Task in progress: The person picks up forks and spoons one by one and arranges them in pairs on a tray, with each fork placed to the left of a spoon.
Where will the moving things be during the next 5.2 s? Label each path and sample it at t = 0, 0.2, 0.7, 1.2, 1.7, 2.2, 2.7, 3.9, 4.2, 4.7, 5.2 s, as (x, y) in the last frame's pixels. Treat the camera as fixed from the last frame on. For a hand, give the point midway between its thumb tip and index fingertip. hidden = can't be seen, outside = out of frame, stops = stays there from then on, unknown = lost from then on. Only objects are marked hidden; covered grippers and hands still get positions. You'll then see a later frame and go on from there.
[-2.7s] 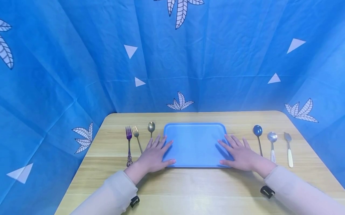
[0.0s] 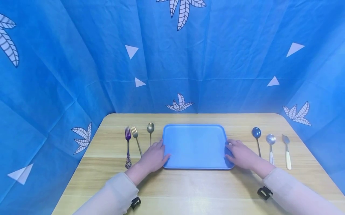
left hand: (164, 151) (163, 150) (161, 150) (161, 149) (159, 152) (158, 153) (159, 153) (148, 142) (145, 140) (140, 141) (136, 141)

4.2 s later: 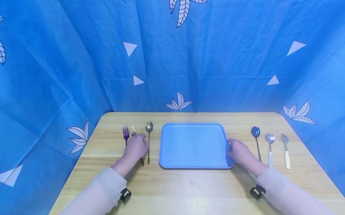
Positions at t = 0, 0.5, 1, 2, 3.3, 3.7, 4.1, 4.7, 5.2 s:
gold fork: (137, 143) (137, 143) (137, 143) (137, 143) (138, 144) (138, 144) (139, 145) (141, 144) (146, 143)
left hand: (143, 139) (138, 141) (134, 141) (133, 140) (136, 140) (136, 144) (137, 144) (139, 143) (144, 142)

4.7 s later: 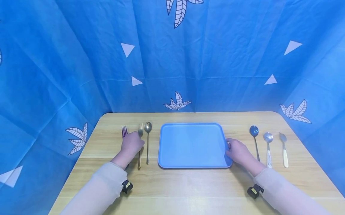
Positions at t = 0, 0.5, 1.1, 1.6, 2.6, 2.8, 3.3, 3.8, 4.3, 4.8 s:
gold fork: (140, 144) (144, 144) (151, 144) (158, 144) (163, 144) (164, 144) stops
left hand: (138, 144) (143, 142) (149, 144) (156, 143) (161, 143) (162, 143) stops

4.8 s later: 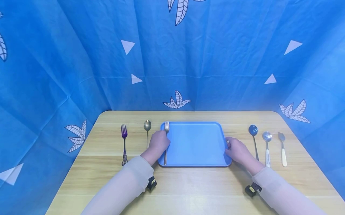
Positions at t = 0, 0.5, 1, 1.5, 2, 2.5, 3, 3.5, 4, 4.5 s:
left hand: (165, 141) (164, 142) (164, 142) (164, 142) (164, 142) (161, 138) (154, 138) (149, 137) (147, 136) (145, 136)

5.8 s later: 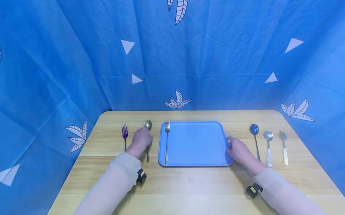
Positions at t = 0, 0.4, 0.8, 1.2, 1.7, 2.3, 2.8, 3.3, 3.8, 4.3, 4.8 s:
gold spoon: (148, 140) (148, 140) (148, 140) (149, 141) (151, 142) (153, 142) (157, 141) (159, 140) (162, 141) (164, 141) (167, 141)
left hand: (146, 138) (146, 138) (146, 138) (148, 140) (149, 141) (152, 140) (156, 138) (159, 138) (161, 137) (163, 138) (165, 139)

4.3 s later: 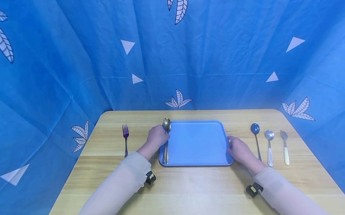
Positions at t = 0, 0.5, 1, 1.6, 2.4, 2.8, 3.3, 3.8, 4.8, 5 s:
gold spoon: (165, 140) (168, 140) (169, 140) (171, 141) (173, 141) stops
left hand: (164, 138) (166, 138) (168, 139) (170, 139) (171, 140) stops

